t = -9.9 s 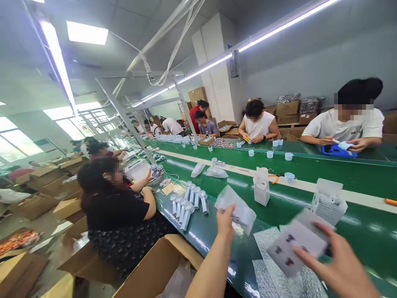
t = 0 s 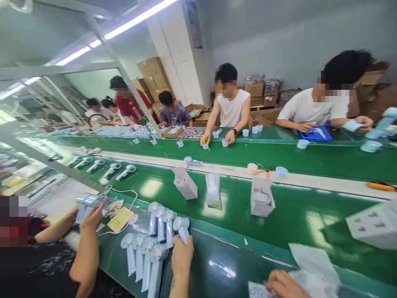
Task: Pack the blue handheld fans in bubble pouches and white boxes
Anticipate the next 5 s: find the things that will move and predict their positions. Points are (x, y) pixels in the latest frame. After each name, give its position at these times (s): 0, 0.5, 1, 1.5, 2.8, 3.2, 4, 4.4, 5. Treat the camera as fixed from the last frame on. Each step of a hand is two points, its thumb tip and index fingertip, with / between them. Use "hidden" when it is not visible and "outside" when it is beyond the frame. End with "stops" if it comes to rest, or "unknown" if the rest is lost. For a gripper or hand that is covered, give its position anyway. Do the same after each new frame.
blue handheld fan: (183, 232) (358, 284) outside outside outside outside outside outside outside
left hand: (189, 235)/(185, 235) outside outside outside outside unknown
right hand: (267, 292)/(265, 290) (377, 279)/(357, 276) outside outside outside unknown

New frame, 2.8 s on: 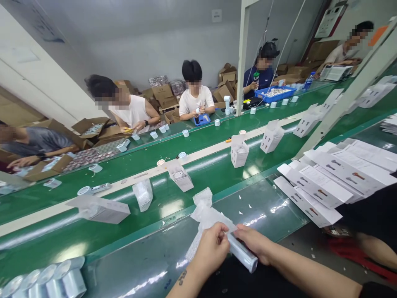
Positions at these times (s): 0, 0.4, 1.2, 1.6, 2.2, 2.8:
white fan box: (301, 203) (301, 203) (256, 177) (238, 204) (250, 214) (249, 216)
blue handheld fan: (239, 248) (231, 230) (229, 208) (229, 200) (242, 207) (242, 207)
clear bubble pouch: (217, 223) (234, 227) (236, 205) (237, 197) (252, 207) (254, 206)
left hand: (224, 240)/(228, 238) (230, 222)/(228, 209) unknown
right hand: (232, 233)/(237, 236) (252, 224)/(253, 225) (268, 192)/(264, 177) (237, 218)/(236, 197) (252, 223)/(249, 199) (253, 227)/(244, 205)

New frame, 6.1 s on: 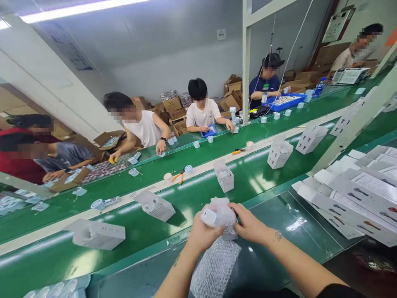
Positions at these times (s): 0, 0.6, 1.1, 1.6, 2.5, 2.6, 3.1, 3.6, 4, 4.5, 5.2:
white fan box: (230, 223) (231, 222) (229, 226) (230, 219) (98, 274) (71, 267) (108, 228) stops
bubble-wrapped blue fan: (216, 215) (237, 213) (230, 228) hidden hidden hidden hidden hidden hidden hidden hidden
blue handheld fan: hidden outside outside outside outside outside outside (114, 280) (239, 247) (255, 258) (235, 287)
clear bubble pouch: hidden hidden hidden (203, 233) (203, 233) (203, 233) (203, 233) (203, 233) (203, 227) (197, 266) (207, 250)
left hand: (225, 226)/(220, 212) (234, 230)/(231, 212) (234, 238)/(227, 213) (233, 239)/(234, 235) outside outside (56, 278)/(64, 270) (118, 280)/(126, 283) (200, 237)/(202, 234) (183, 260)/(197, 252) (210, 277)/(211, 285)
right hand: (237, 224)/(226, 208) (232, 231)/(224, 212) unknown

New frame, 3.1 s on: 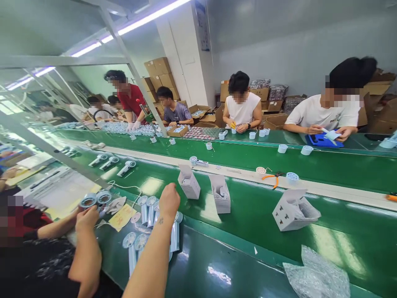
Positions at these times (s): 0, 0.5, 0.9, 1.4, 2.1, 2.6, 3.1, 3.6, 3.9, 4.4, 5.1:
blue handheld fan: (176, 232) (216, 238) outside outside outside hidden hidden hidden hidden hidden outside
clear bubble pouch: (318, 276) (318, 276) (320, 268) outside outside outside outside outside outside outside outside
left hand: (176, 196)/(178, 193) (218, 242)/(219, 248) (341, 294)/(327, 282) (301, 297)/outside outside outside outside outside outside unknown

